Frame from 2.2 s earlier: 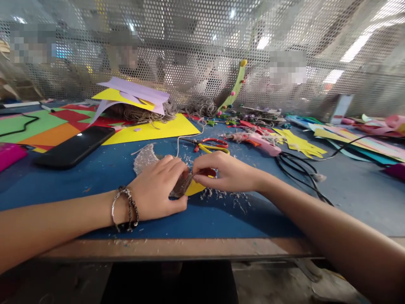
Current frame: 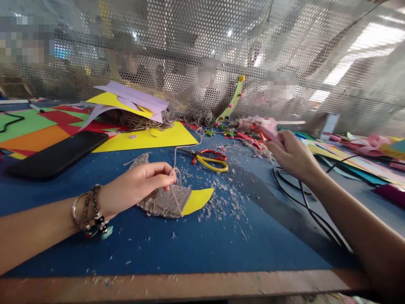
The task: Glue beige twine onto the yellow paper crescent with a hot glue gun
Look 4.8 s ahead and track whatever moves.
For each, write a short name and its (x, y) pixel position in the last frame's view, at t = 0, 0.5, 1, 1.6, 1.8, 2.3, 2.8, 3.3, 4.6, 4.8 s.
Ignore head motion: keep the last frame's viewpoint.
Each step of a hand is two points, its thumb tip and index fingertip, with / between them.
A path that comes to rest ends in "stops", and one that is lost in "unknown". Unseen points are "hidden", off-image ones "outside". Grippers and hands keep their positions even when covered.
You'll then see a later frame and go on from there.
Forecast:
pink hot glue gun: (267, 129) (215, 163) (211, 172) (211, 172) (211, 172) (212, 170) (214, 169) (214, 168) (218, 166) (219, 164)
beige twine strand: (174, 179) (169, 184) (169, 186) stops
left hand: (176, 178)/(170, 185) (168, 180)/(163, 190) (171, 180)/(159, 194) stops
right hand: (265, 142)/(273, 146) (226, 183)/(226, 168) (229, 187)/(222, 170) (230, 183)/(223, 173) (230, 183)/(224, 174) (231, 181)/(224, 171) (229, 189)/(225, 166) (232, 183)/(224, 166) (234, 176)/(225, 160) (235, 174)/(226, 160)

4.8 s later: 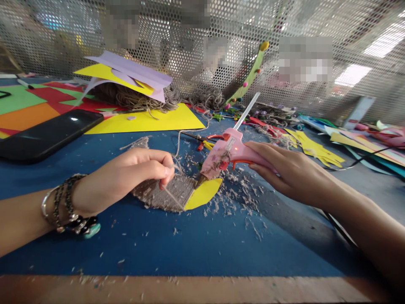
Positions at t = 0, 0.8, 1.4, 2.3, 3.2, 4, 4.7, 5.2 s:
pink hot glue gun: (232, 151) (234, 149) (250, 134) (271, 139) (270, 145) stops
beige twine strand: (170, 177) (170, 177) (169, 178) (177, 172) (179, 167) (187, 177) (196, 187) (199, 185)
left hand: (173, 169)/(160, 185) (172, 170)/(159, 187) (173, 171)/(159, 184) (180, 165)/(181, 177) (185, 185)/(190, 160) (178, 206)/(193, 182) (171, 209)/(193, 178) (169, 210)/(192, 184)
right hand: (251, 164)/(240, 147) (254, 162)/(241, 145) (260, 149)/(255, 139) (272, 139)/(273, 137) (190, 186)/(191, 186) (193, 190)/(196, 191) (203, 191)/(216, 203) (209, 189)/(215, 195)

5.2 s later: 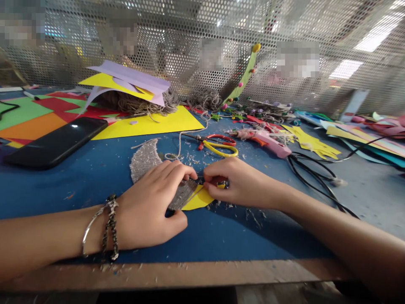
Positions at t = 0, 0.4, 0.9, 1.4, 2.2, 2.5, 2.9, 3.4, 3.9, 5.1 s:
left hand: (175, 206)/(195, 181) (176, 205)/(196, 181) (174, 206)/(196, 183) (175, 205)/(195, 182) (173, 206)/(196, 180) (172, 205)/(195, 181) (170, 204)/(190, 194) (170, 204)/(183, 203) (170, 204)/(179, 207) (172, 202)/(170, 214)
right hand: (211, 185)/(217, 190) (207, 182)/(216, 187) (206, 181)/(216, 186) (204, 178)/(213, 185) stops

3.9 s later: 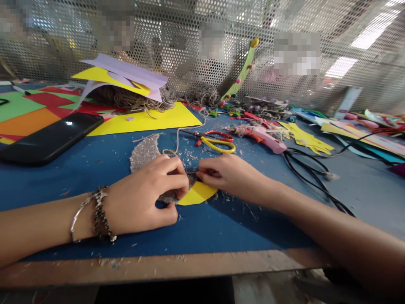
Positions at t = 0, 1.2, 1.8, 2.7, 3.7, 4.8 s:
left hand: (169, 199)/(177, 201) (170, 197)/(169, 209) (161, 203)/(166, 210) (167, 197)/(175, 196) (169, 195)/(184, 191) (167, 197)/(176, 190)

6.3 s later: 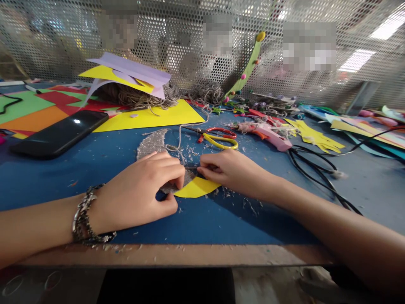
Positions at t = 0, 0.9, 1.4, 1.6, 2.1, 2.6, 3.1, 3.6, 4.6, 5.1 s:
yellow paper crescent partly covered in twine: (173, 179) (173, 179) (173, 179) (173, 179) (173, 179) (173, 179) (173, 179) (172, 174) (150, 162) (162, 149)
beige twine strand: (195, 167) (195, 167) (195, 168) (195, 168) (194, 167) (194, 168) (194, 167) (197, 168) (206, 162) (209, 167)
left hand: (167, 189)/(175, 193) (171, 190)/(190, 186) (169, 190)/(180, 191) (169, 189)/(175, 193) (168, 190)/(168, 195) (156, 190)/(156, 195) (151, 150)/(142, 165) (172, 187)/(179, 166) (177, 175)/(183, 165) (163, 158)/(171, 170)
right hand: (201, 168)/(211, 175) (200, 168)/(211, 174) (199, 168)/(211, 174) (200, 168)/(212, 174) (200, 167)/(212, 173) (199, 168)/(212, 175) (201, 168)/(210, 174) (204, 169)/(212, 174) (205, 155)/(216, 165) (207, 160)/(217, 167)

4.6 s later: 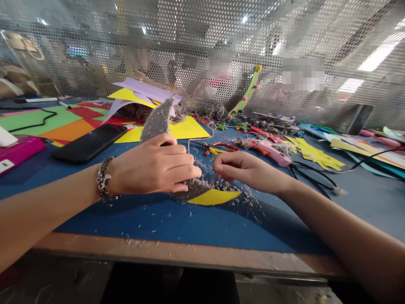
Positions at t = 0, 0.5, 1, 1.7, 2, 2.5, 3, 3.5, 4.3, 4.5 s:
yellow paper crescent partly covered in twine: (168, 171) (179, 160) (182, 181) (183, 183) stops
beige twine strand: (214, 173) (216, 177) (210, 193) (206, 184) (203, 180) (199, 184) (198, 185) (201, 188) (198, 186) (196, 187)
left hand: (190, 182)/(195, 174) (181, 168)/(185, 178) (193, 219)/(190, 193) (192, 205)/(192, 196) (200, 200)/(197, 194) (200, 182)/(195, 196) (198, 184)/(192, 196) stops
right hand: (213, 167)/(222, 176) (215, 171)/(224, 178) (210, 196)/(214, 196) (207, 187)/(212, 189) (202, 178)/(207, 183) (208, 210)/(207, 210) (205, 204)/(203, 210) (216, 197)/(217, 203) (208, 204)/(204, 197) (205, 204)/(198, 203)

